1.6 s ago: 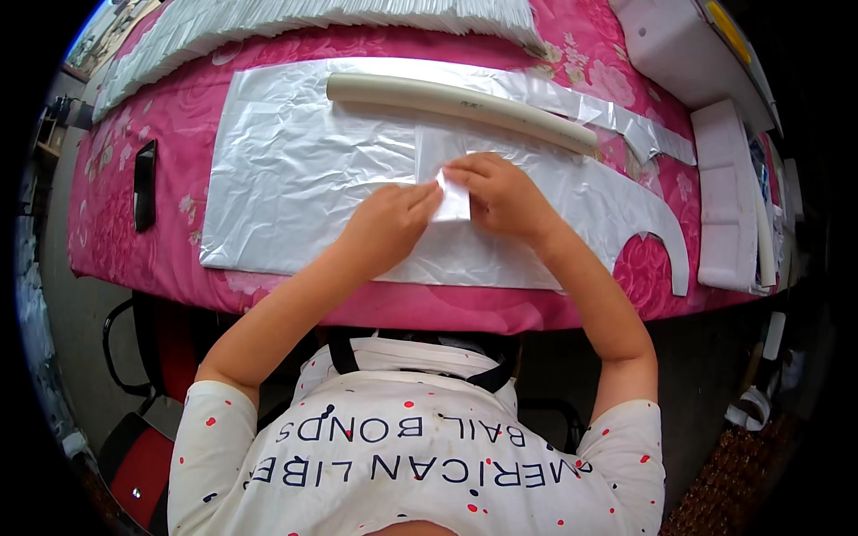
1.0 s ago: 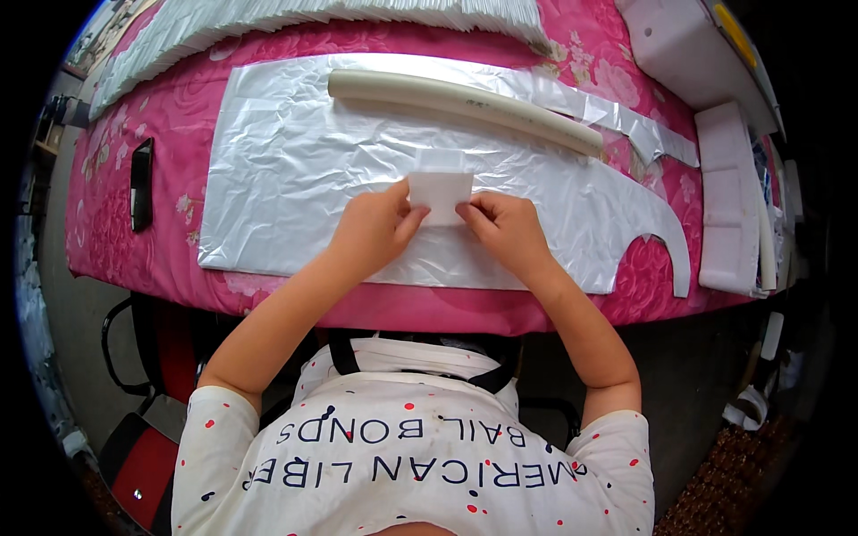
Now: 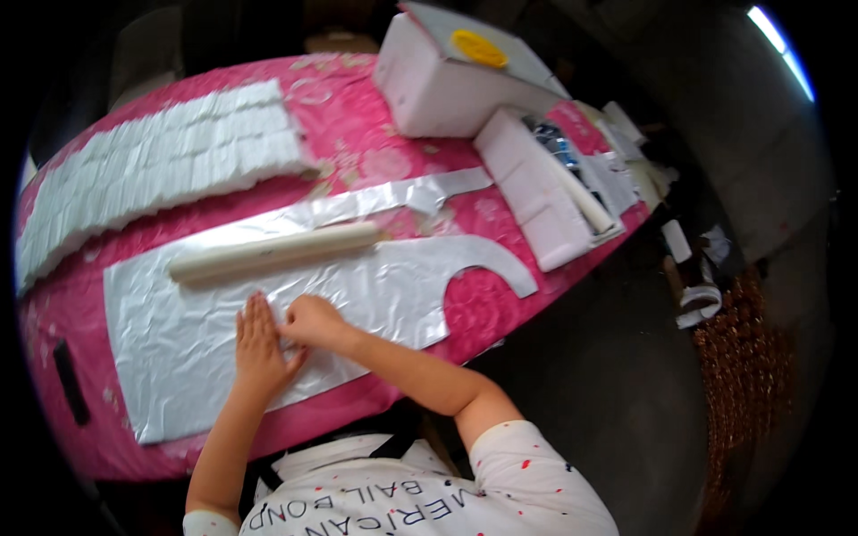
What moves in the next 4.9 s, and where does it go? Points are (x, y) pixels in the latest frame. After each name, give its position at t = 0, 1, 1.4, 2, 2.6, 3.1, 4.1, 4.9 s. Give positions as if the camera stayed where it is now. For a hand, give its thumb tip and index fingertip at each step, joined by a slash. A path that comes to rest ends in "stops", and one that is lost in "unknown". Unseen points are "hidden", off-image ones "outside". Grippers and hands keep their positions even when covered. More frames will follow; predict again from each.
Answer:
folded white plastic apron: (277, 330) (271, 402) (268, 446) (282, 405) (297, 416) (300, 410) (382, 145) (355, 167)
left hand: (302, 350)/(261, 298) (297, 439)/(256, 375) (280, 462)/(266, 418) (268, 409)/(259, 384) (261, 399)/(262, 395) (262, 398)/(264, 394) (232, 396)/(229, 372) (264, 384)/(262, 355)
right hand: (282, 326)/(296, 332) (306, 333)/(315, 324) (304, 365)/(305, 348) (297, 387)/(296, 382) (294, 395)/(293, 391) (304, 387)/(303, 385) (398, 150)/(405, 149) (340, 264)/(328, 233)

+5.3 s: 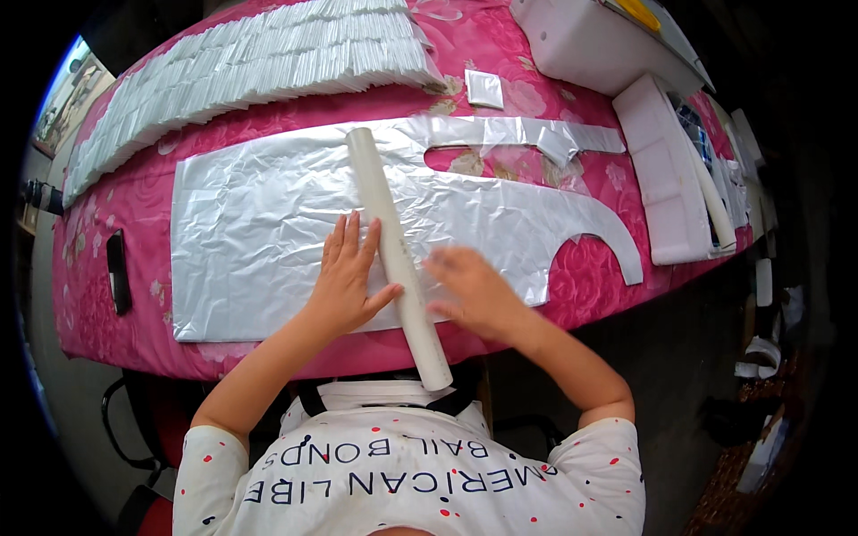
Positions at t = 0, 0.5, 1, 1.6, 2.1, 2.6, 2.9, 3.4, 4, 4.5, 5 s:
off-white plastic tube: (397, 255) (417, 249) (417, 249) (424, 247) (424, 248) (415, 253) stops
thin white plastic apron: (375, 228) (375, 228) (370, 229) (377, 228) (373, 231) (359, 243) (338, 240) (325, 237) (323, 229) (313, 230) (322, 224)
left hand: (397, 286)/(376, 222) (430, 272)/(416, 208) (433, 269)/(419, 202) (436, 275)/(423, 201) (438, 274)/(423, 201) (279, 267)/(286, 270) (176, 252)/(186, 229) (403, 274)/(404, 229) (400, 275)/(399, 228) (401, 276)/(400, 230) (408, 276)/(405, 228)
right hand: (433, 305)/(432, 260) (530, 181)/(527, 167) (571, 113)/(563, 108) (514, 254)/(517, 221) (617, 248)/(620, 246) (412, 351)/(413, 329) (426, 358)/(457, 342) (425, 362)/(451, 358) (462, 116)/(447, 113) (621, 71)/(613, 45) (201, 291)/(191, 256)

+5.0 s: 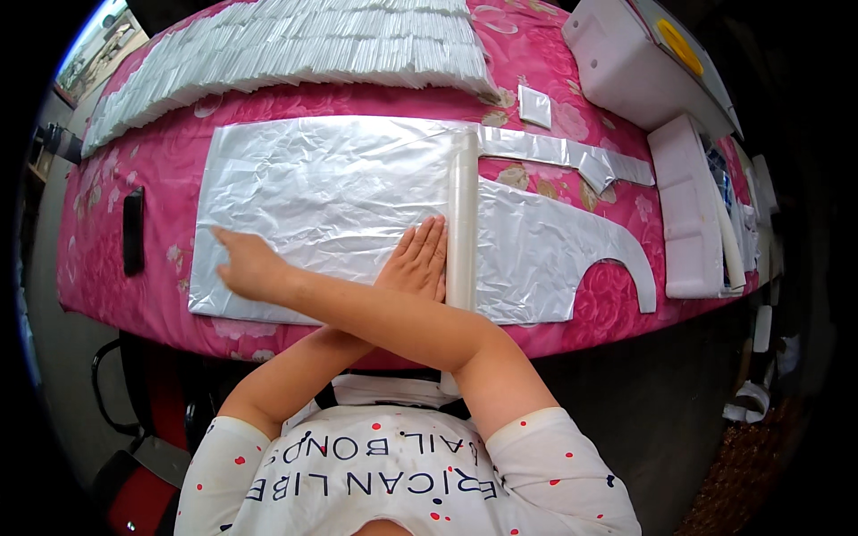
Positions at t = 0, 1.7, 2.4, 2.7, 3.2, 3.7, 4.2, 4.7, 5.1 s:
off-white plastic tube: (461, 255) (247, 248) (242, 218) (282, 232) (281, 230) (321, 307) (327, 319) stops
thin white plastic apron: (355, 214) (252, 211) (246, 196) (281, 201) (275, 208) (330, 280) (333, 294) (329, 291) (352, 268)
left hand: (441, 277)/(445, 230) (239, 344)/(210, 312) (277, 344)/(272, 314) (258, 389)/(323, 339) (253, 336)/(322, 319) (300, 370)/(309, 379) (301, 381)/(317, 382) (286, 383)/(318, 392) (298, 392)/(309, 387)
right hand: (225, 265)/(218, 227) (223, 253)/(207, 224) (264, 255)/(264, 231) (292, 290)/(271, 265) (286, 326)/(280, 300) (319, 330)/(326, 317) (379, 211)/(381, 203) (374, 196)/(378, 210) (412, 177)/(415, 183)

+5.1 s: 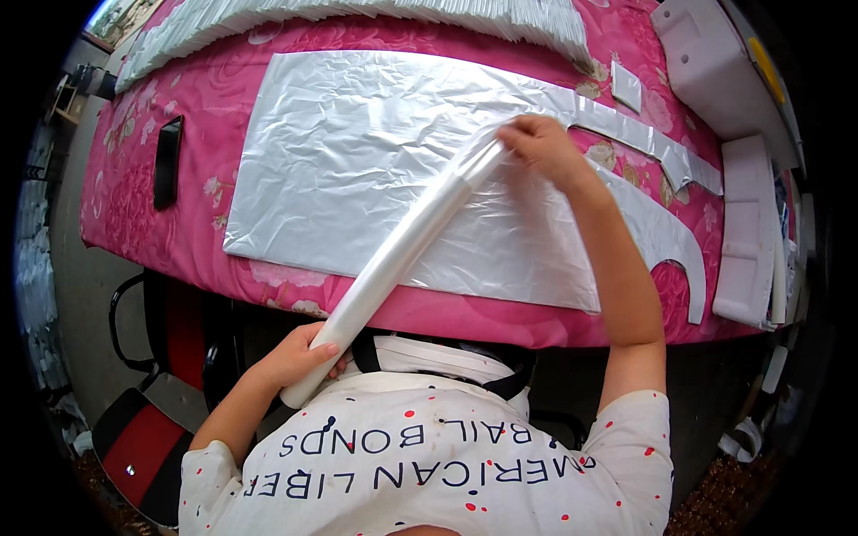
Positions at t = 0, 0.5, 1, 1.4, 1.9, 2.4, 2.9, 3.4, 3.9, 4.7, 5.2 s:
off-white plastic tube: (379, 277) (417, 330) (464, 234) (464, 234) (484, 225) (580, 195) (548, 221) (550, 221) (551, 224) (544, 213) (557, 205)
thin white plastic apron: (426, 221) (512, 184) (477, 180) (482, 175) (474, 177) (467, 205) (470, 192) stops
left hand: (340, 350)/(349, 343) (335, 364)/(344, 333) (422, 306)/(453, 269) (434, 343)/(458, 276) (447, 344)/(462, 278) (443, 340)/(460, 274) (433, 337)/(443, 265) (418, 331)/(439, 264) (422, 333)/(447, 274) (422, 334)/(448, 275) (422, 325)/(446, 272)
right hand: (501, 133)/(501, 140) (598, 116)/(593, 119) (528, 108)/(526, 112) (537, 99)/(544, 91) (492, 243)/(488, 202) (580, 214)/(591, 177) (536, 236)/(549, 193) (537, 236)/(547, 193) (541, 237)/(550, 196) (535, 225)/(535, 184) (544, 225)/(554, 180)

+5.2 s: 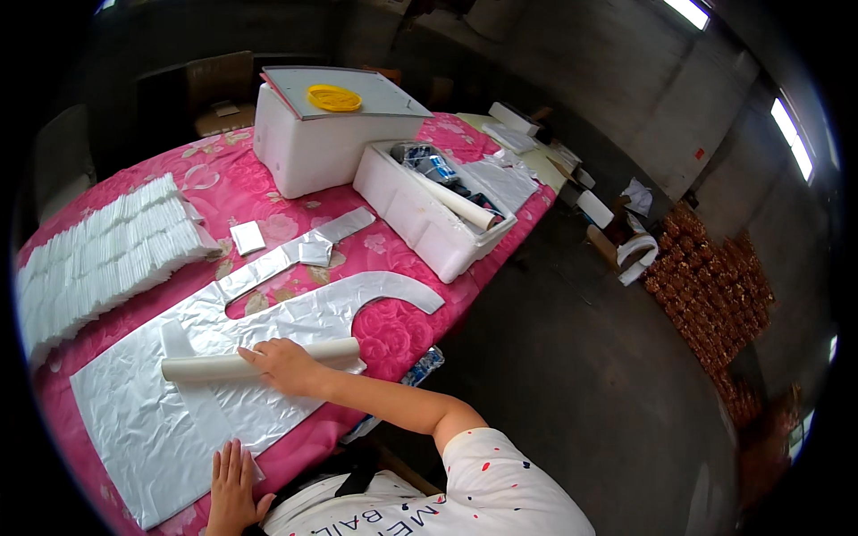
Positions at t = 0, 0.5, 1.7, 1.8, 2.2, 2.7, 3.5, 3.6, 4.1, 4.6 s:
off-white plastic tube: (260, 360) (246, 413) (245, 406) (243, 403) (239, 403) (208, 347) (192, 371) (188, 355) (193, 345) (191, 346)
thin white plastic apron: (201, 399) (201, 399) (201, 399) (201, 399) (201, 399) (202, 410) (203, 414) (203, 414) (206, 420) (218, 431)
left hand: (274, 498)/(247, 456) (279, 503)/(254, 462) (278, 504)/(261, 467) (276, 504)/(261, 468) (270, 501)/(258, 473) (260, 498)/(257, 480) (264, 501)/(263, 485) (267, 500)/(266, 485) (268, 501)/(265, 488) (254, 485)/(228, 454)
right hand: (266, 379)/(243, 350) (251, 420)/(223, 410) (264, 411)/(229, 397) (259, 409)/(227, 395) (257, 408)/(224, 394) (227, 354)/(198, 336) (213, 368)/(182, 359) (205, 355)/(177, 344) (217, 344)/(184, 327) (250, 433)/(223, 429)

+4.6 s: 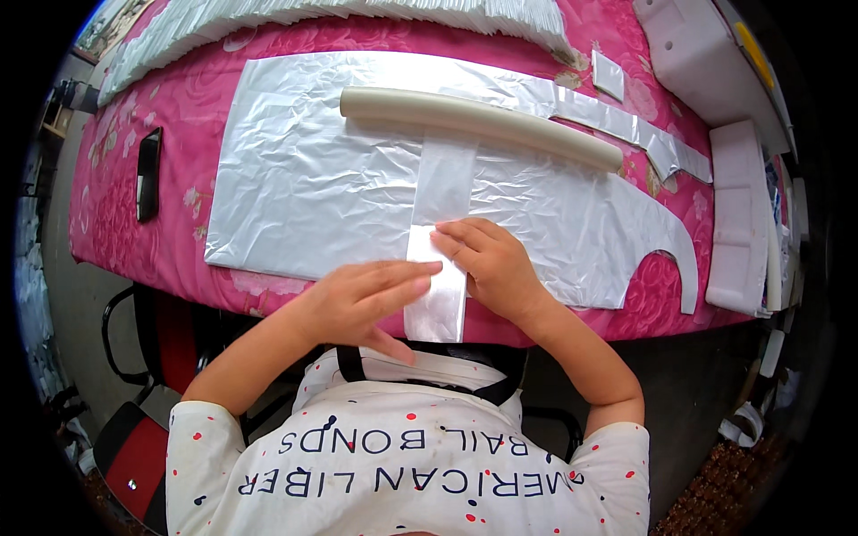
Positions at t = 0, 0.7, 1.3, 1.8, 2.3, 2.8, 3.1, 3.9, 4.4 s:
thin white plastic apron: (440, 241) (448, 244) (450, 174) (454, 173) (452, 176) (453, 169) (451, 215) (447, 197) (452, 193)
left hand: (418, 327)/(433, 283) (408, 250)/(437, 212) (416, 199)/(411, 155) (458, 257)/(449, 191) (445, 236)/(448, 184) (426, 212)/(445, 185) (413, 270)/(445, 239) (425, 211)/(413, 165) (422, 201)/(425, 149)
right hand: (462, 259)/(437, 234) (459, 241)/(449, 222) (465, 203)/(471, 221) (459, 200)/(472, 215) (471, 217)/(476, 189) (480, 208)/(461, 185) (470, 245)/(456, 232) (472, 204)/(477, 216) (471, 198)/(479, 221)

